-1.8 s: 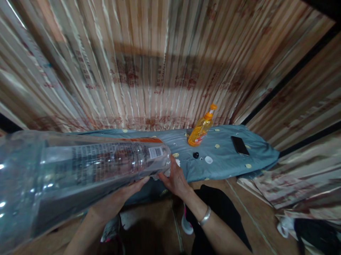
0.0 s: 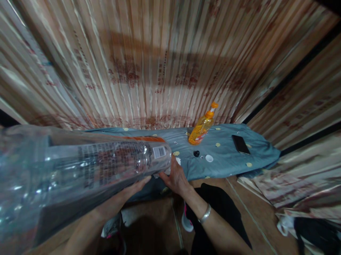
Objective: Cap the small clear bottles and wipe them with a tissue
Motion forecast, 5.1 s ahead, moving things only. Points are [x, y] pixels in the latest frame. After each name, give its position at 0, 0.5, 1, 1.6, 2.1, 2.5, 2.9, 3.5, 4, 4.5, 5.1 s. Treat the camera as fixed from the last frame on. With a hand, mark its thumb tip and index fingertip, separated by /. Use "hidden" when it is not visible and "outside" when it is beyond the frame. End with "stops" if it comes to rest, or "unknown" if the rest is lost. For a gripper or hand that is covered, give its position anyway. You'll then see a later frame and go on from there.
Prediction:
large clear bottle with orange label: hidden [95, 169] [102, 171] [111, 154] [118, 153] [110, 154] stops
small clear bottle with pink label: [168, 169] [168, 169] [167, 165] [165, 160] [166, 159] [166, 159] [166, 159] [163, 159] [162, 157] [163, 156] [164, 155]
black bottle cap: [196, 154] [196, 154] [196, 154] [196, 154] [196, 154] [196, 154] [196, 154] [196, 154] [196, 153] [195, 153] [167, 139]

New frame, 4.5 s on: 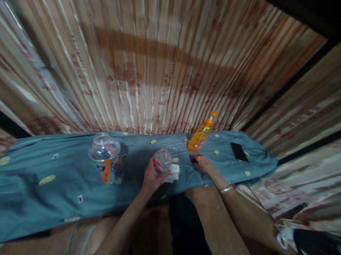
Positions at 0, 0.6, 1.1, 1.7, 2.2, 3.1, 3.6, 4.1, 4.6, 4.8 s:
black bottle cap: [194, 160] [166, 147] [164, 151] [164, 153] stops
right hand: [196, 163]/[190, 159] [169, 150]/[161, 146] [167, 153]/[163, 154] [167, 158]/[164, 155] [163, 157]/[166, 153] unknown

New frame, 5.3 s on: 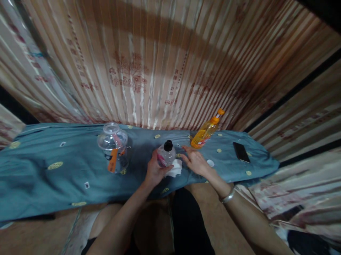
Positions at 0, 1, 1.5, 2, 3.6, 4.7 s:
small clear bottle with pink label: [166, 156] [164, 157] [162, 159] [161, 161] [165, 159] [165, 157]
white tissue: [175, 169] [171, 146] [167, 153] [166, 150] [176, 167] [167, 159]
right hand: [182, 154]/[180, 146] [173, 147]/[171, 147] [159, 169]/[153, 158] [157, 161]/[154, 156] [177, 147]/[164, 149] [169, 155]/[175, 143]

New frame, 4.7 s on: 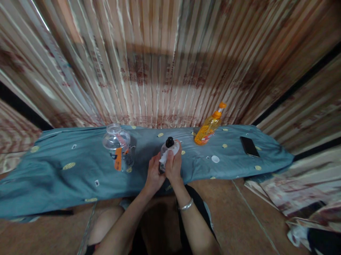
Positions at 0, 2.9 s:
small clear bottle with pink label: [167, 154] [144, 158]
black bottle cap: [169, 142] [145, 142]
white tissue: [168, 155] [176, 154]
left hand: [165, 169]/[163, 155] [151, 159]/[142, 151]
right hand: [170, 151]/[176, 140] [174, 161]/[171, 153]

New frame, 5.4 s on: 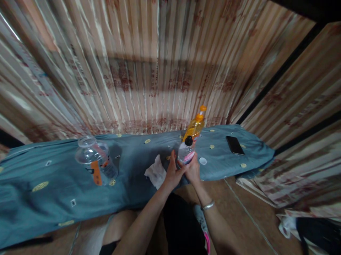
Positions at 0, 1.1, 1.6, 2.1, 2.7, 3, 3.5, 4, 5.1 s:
large clear bottle with orange label: [97, 161] [97, 161] [97, 161] [96, 159] [114, 162] [121, 162] [121, 164] [119, 165] [131, 167]
small clear bottle with pink label: [185, 152] [198, 146] [193, 148] stops
black bottle cap: [189, 140] [205, 132] stops
white bottle cap: [203, 161] hidden [190, 170] [122, 153] [125, 149] [132, 153] [134, 155] [133, 155] [132, 145]
left hand: [187, 165]/[175, 150] [185, 176]/[183, 166] [139, 176]/[132, 162] [113, 166]/[78, 158] [119, 169]/[107, 156] [125, 168]/[116, 155] [125, 169]/[119, 156] [123, 170]/[118, 156] [137, 177]/[122, 160]
right hand: [179, 160]/[190, 151] [192, 158]/[204, 148] [186, 168]/[187, 164] [121, 160]/[121, 147] [128, 156]/[123, 140] [137, 158]/[130, 147] [137, 160]/[134, 152] [133, 158]/[137, 151] [150, 159]/[150, 159]

